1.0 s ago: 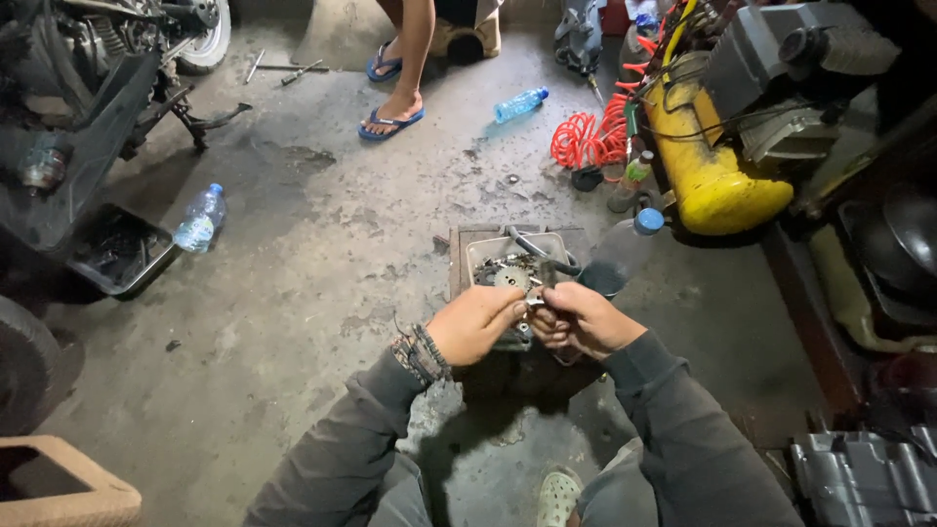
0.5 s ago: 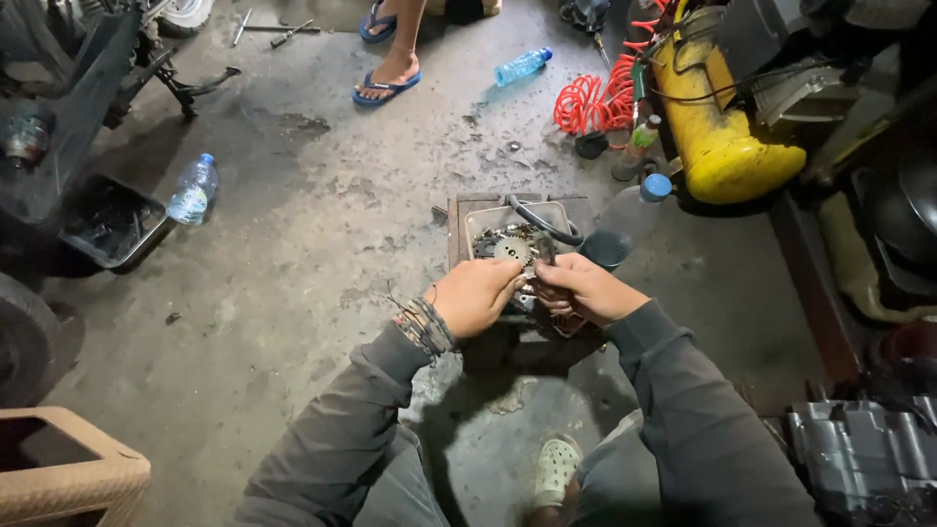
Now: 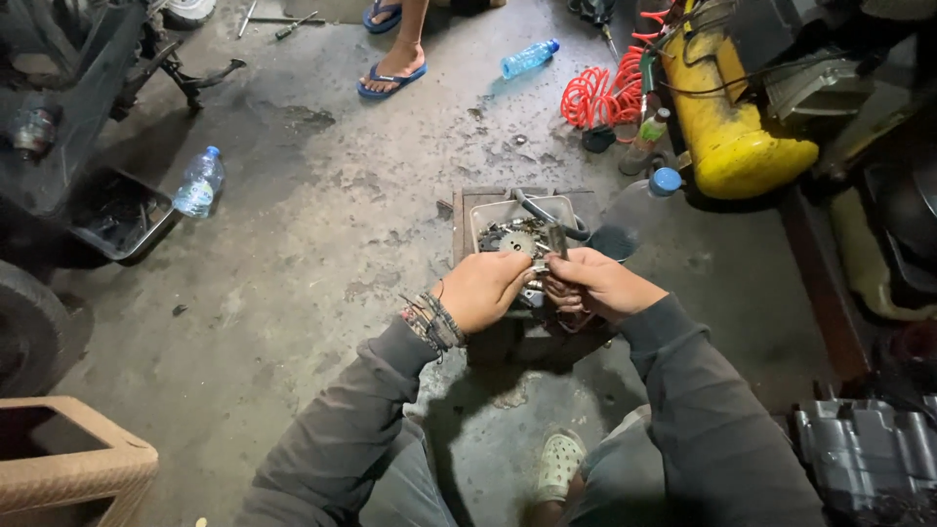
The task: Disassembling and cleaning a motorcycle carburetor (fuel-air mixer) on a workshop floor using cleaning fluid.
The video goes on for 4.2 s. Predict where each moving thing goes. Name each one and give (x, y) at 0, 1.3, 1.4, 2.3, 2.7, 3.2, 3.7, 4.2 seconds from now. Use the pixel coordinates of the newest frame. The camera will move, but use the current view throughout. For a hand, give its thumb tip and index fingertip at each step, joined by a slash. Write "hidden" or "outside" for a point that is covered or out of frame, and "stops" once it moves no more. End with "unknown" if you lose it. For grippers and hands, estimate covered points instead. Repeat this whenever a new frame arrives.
small dirty cleaning brush: (559, 249) (567, 238) (567, 231) (562, 235) (560, 235) (541, 244) (535, 254) (550, 246)
left hand: (531, 273)/(525, 276) (523, 268)/(513, 267) stops
right hand: (545, 261)/(562, 289) (543, 254)/(544, 257) (546, 255)/(546, 257) (543, 252)/(541, 256) (543, 251)/(545, 260) (536, 259)/(539, 267) (532, 272)/(533, 268) (534, 256)/(533, 261)

